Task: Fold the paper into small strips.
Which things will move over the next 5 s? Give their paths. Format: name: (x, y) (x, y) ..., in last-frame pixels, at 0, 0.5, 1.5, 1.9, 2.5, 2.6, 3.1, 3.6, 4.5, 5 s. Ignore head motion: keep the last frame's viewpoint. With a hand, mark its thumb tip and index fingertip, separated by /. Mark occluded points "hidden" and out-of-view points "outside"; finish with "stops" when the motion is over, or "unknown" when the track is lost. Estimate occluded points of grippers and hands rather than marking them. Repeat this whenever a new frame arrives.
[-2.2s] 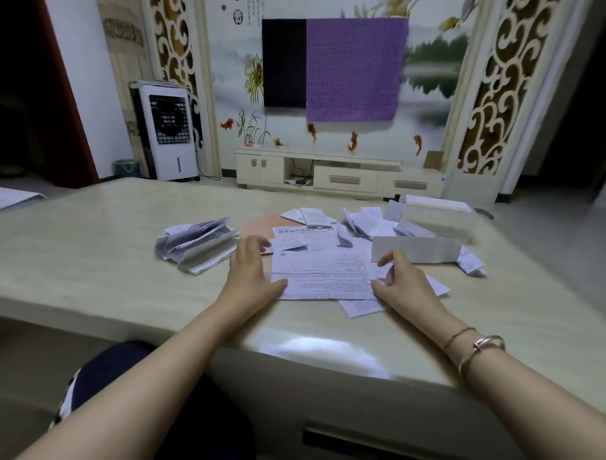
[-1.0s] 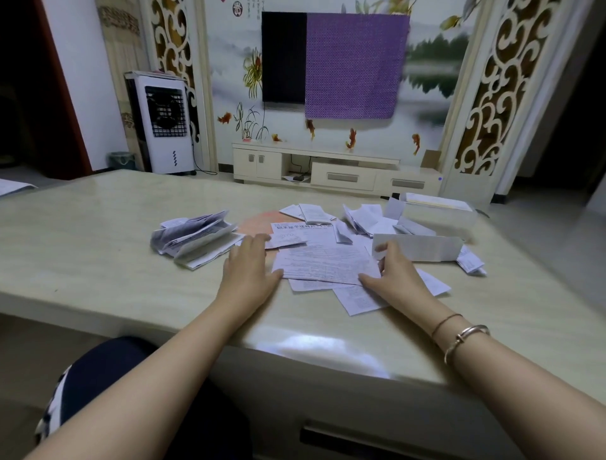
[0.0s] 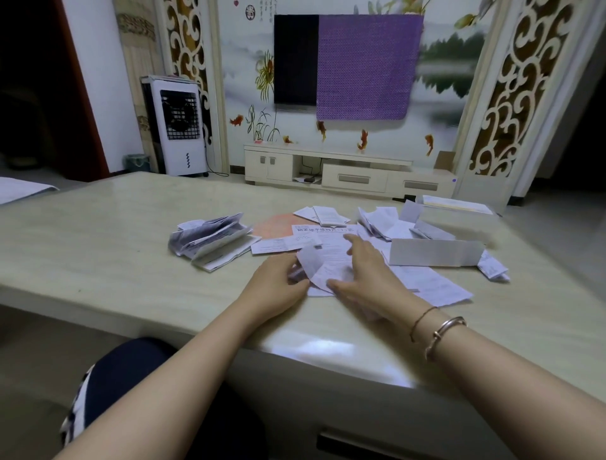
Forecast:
printed paper leaflet: (324, 268) (324, 278) (311, 259) (312, 261) (268, 243) (255, 248) (265, 248) stops
printed paper leaflet: (327, 239) (327, 239) (327, 239) (327, 239) (334, 256) (336, 251) (362, 258) (349, 266) (346, 277) (357, 271)
left hand: (308, 278)/(316, 263) (315, 281)/(317, 267) (304, 268)/(310, 263) (311, 273)/(311, 266) (273, 265)/(284, 250) (286, 274)/(301, 245) (315, 267)/(324, 273) (303, 271)/(308, 279) (311, 281)/(320, 242) (325, 267)/(331, 254)
right hand: (328, 281)/(343, 235) (329, 292)/(325, 273) (306, 270)/(318, 240) (329, 263)/(336, 245) (366, 280)/(354, 269) (371, 271)/(364, 268) (386, 275)/(387, 251) (390, 217)/(362, 261) (384, 288)/(383, 266) (390, 278)/(385, 277)

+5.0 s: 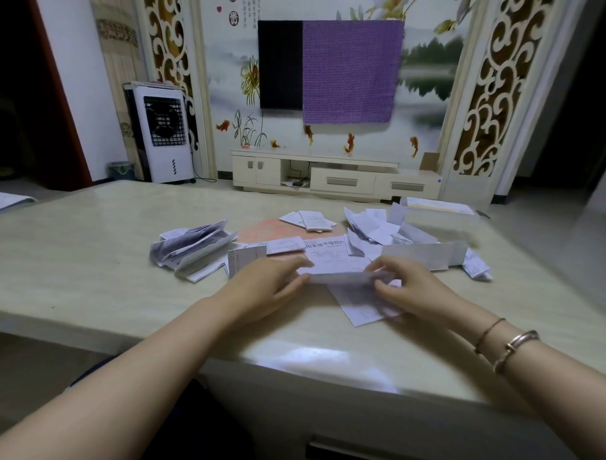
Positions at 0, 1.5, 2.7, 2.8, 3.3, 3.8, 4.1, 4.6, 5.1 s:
printed paper leaflet: (339, 277) (319, 269) (309, 279) (314, 279) (291, 271) (276, 263) (266, 258) stops
printed paper leaflet: (360, 299) (360, 299) (360, 299) (360, 299) (360, 299) (345, 277) (333, 272) (359, 267) (345, 282)
left hand: (308, 273)/(315, 260) (297, 273)/(304, 255) (315, 283)/(322, 273) (316, 286)/(322, 277) (285, 268)/(288, 267) (299, 280)/(309, 259) (315, 285)/(325, 282) (300, 251)/(303, 257) (302, 283)/(307, 276)
right hand: (374, 282)/(369, 281) (325, 287)/(332, 238) (320, 277)/(331, 260) (328, 283)/(337, 264) (386, 309)/(378, 289) (375, 296)/(375, 296) (351, 276)/(351, 287) (389, 283)/(387, 282) (408, 229)/(354, 261)

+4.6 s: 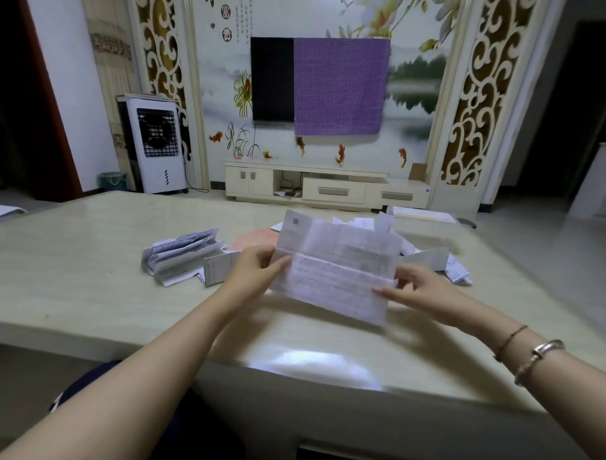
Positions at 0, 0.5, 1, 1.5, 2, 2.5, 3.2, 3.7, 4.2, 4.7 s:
printed paper leaflet: (336, 268) (325, 281) (326, 273) (345, 309) (333, 297) (335, 292) (334, 290) (284, 281) (304, 289) (313, 303)
left hand: (289, 257)/(292, 264) (291, 288)/(296, 282) (291, 280)/(298, 274) (320, 330)/(321, 291) (288, 294)/(295, 299) (290, 290)/(307, 270) (316, 297)/(327, 291) (271, 270)/(268, 275) (289, 297)/(282, 276) (300, 298)/(285, 277)
right hand: (372, 287)/(371, 285) (389, 236)/(340, 267) (362, 264)/(362, 269) (364, 303)/(372, 278) (374, 301)/(370, 303) (366, 296)/(370, 269) (359, 271)/(352, 267) (303, 296)/(302, 260) (341, 293)/(316, 290) (339, 306)/(318, 305)

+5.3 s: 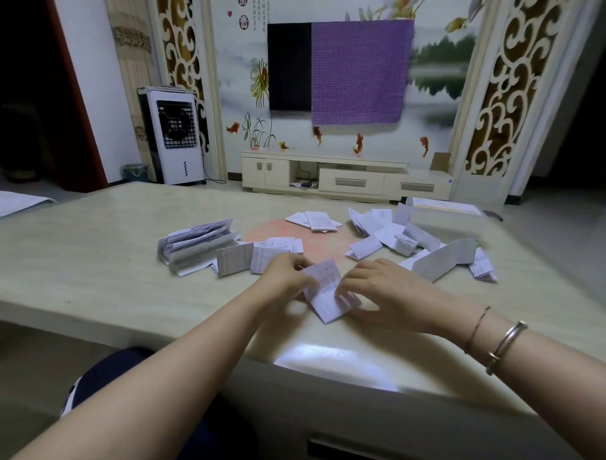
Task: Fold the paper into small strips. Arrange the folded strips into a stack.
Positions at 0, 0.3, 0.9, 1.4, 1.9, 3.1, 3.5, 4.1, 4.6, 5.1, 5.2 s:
printed paper leaflet: (268, 259) (268, 259) (268, 259) (265, 260) (251, 260) hidden hidden hidden hidden hidden hidden
printed paper leaflet: (329, 290) (324, 279) (311, 258) (224, 269) (231, 252) hidden hidden hidden hidden hidden hidden
stack of folded paper strips: hidden hidden hidden hidden hidden (116, 255) (149, 246) (155, 265) (135, 261) (160, 260) (164, 257)
bundle of folded papers: (197, 242) (197, 242) (197, 242) (197, 242) (197, 242) (197, 242) (197, 242) (197, 242) (186, 241) (204, 211) (209, 203)
small folded paper: hidden hidden hidden (185, 257) (185, 257) (183, 264) (187, 233) (157, 262) hidden hidden hidden
left hand: (314, 288)/(320, 278) (315, 276)/(323, 275) (307, 249)/(304, 246) (240, 248)/(245, 242) (252, 238)/(252, 240) (121, 242)/(125, 233) (181, 223)/(170, 236) (170, 247)/(165, 236) (149, 252)/(145, 242) (176, 254)/(184, 248) (175, 253)/(185, 246)
right hand: (349, 308)/(343, 301) (342, 285)/(340, 287) (329, 260)/(331, 260) (277, 258)/(273, 251) (258, 259)/(256, 259) (198, 255)/(195, 256) (211, 233)/(211, 232) (172, 263)/(170, 263) (189, 230)/(176, 227) (208, 192)/(205, 196) (215, 181)/(215, 187)

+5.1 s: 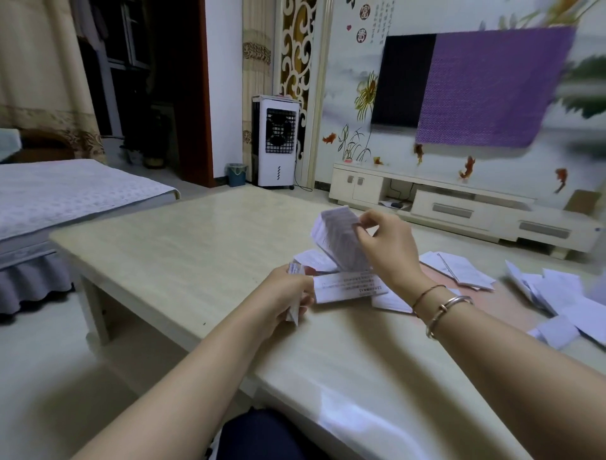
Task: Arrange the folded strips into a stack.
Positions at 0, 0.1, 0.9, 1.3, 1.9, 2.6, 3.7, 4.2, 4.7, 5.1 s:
stack of folded paper strips: (294, 292) (298, 289) (320, 276) (311, 274) (308, 261) (310, 266) (279, 287) (283, 283) (280, 276) (303, 274)
bundle of folded papers: (341, 239) (350, 231) (359, 252) (368, 256) (375, 256) (345, 264) hidden hidden hidden hidden
folded strip with bold print: (347, 285) (347, 285) (347, 285) (347, 285) (347, 285) (347, 285) (338, 294) (336, 290) (347, 265) (346, 285)
left hand: (316, 292)/(319, 282) (312, 288)/(321, 280) (353, 222)/(348, 246) (325, 231)/(309, 252) (304, 268)/(308, 252) (325, 261)/(326, 249) (285, 278)/(293, 252) (295, 296)/(303, 262) (304, 272)/(293, 259) (330, 270)/(325, 254)
right hand: (359, 222)/(354, 226) (371, 211)/(369, 217) (371, 257)/(351, 251) (384, 263)/(370, 268) (406, 255)/(404, 253) (356, 273)/(350, 267) (321, 303)/(336, 277) (326, 292)/(326, 279) (360, 260)/(362, 264) (348, 264)/(344, 268)

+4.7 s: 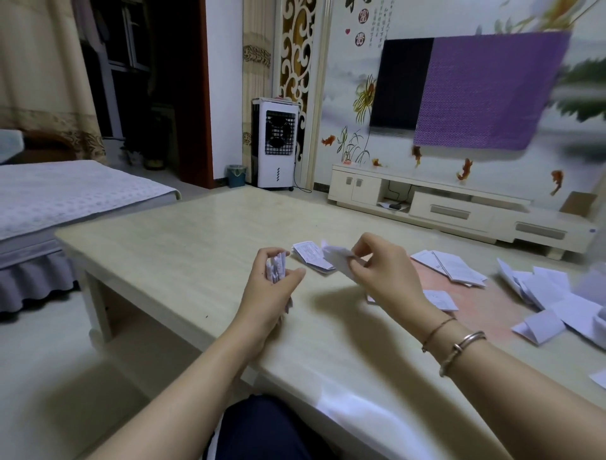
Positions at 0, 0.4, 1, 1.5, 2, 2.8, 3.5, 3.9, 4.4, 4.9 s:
stack of folded paper strips: (278, 271) (300, 269) (301, 282) (308, 290) (275, 280) (333, 278) (344, 289) (391, 292) (432, 289) (475, 301)
folded strip with bold print: (342, 261) (346, 280) (335, 290) (323, 265) hidden hidden hidden hidden hidden hidden
small folded paper: (313, 255) (313, 255) (313, 255) (312, 254) (311, 253) (371, 271) hidden hidden hidden hidden
flat folded paper strip: (434, 300) (434, 300) (434, 300) (434, 300) (434, 300) (434, 300) (399, 286) (458, 259) (473, 277) hidden
small folded paper: (540, 327) (540, 327) (540, 327) (540, 327) (540, 327) (540, 327) (540, 327) (540, 327) (540, 327) (526, 329)
left hand: (301, 268)/(290, 255) (325, 266)/(321, 250) (321, 279)/(324, 260) (305, 244)/(335, 260) (273, 262)/(281, 249) (347, 241)/(350, 247) (345, 265)/(346, 257) (398, 254)/(403, 264) (457, 262)/(447, 265) (481, 280)/(485, 270)
right hand: (355, 257)/(356, 260) (342, 260)/(339, 264) (338, 272)/(336, 267) (331, 271)/(334, 272) (330, 274)/(316, 248) (360, 265)/(362, 267) (405, 298)/(413, 305) (446, 274)/(454, 272) (441, 283)/(457, 288) (531, 322)/(551, 336)

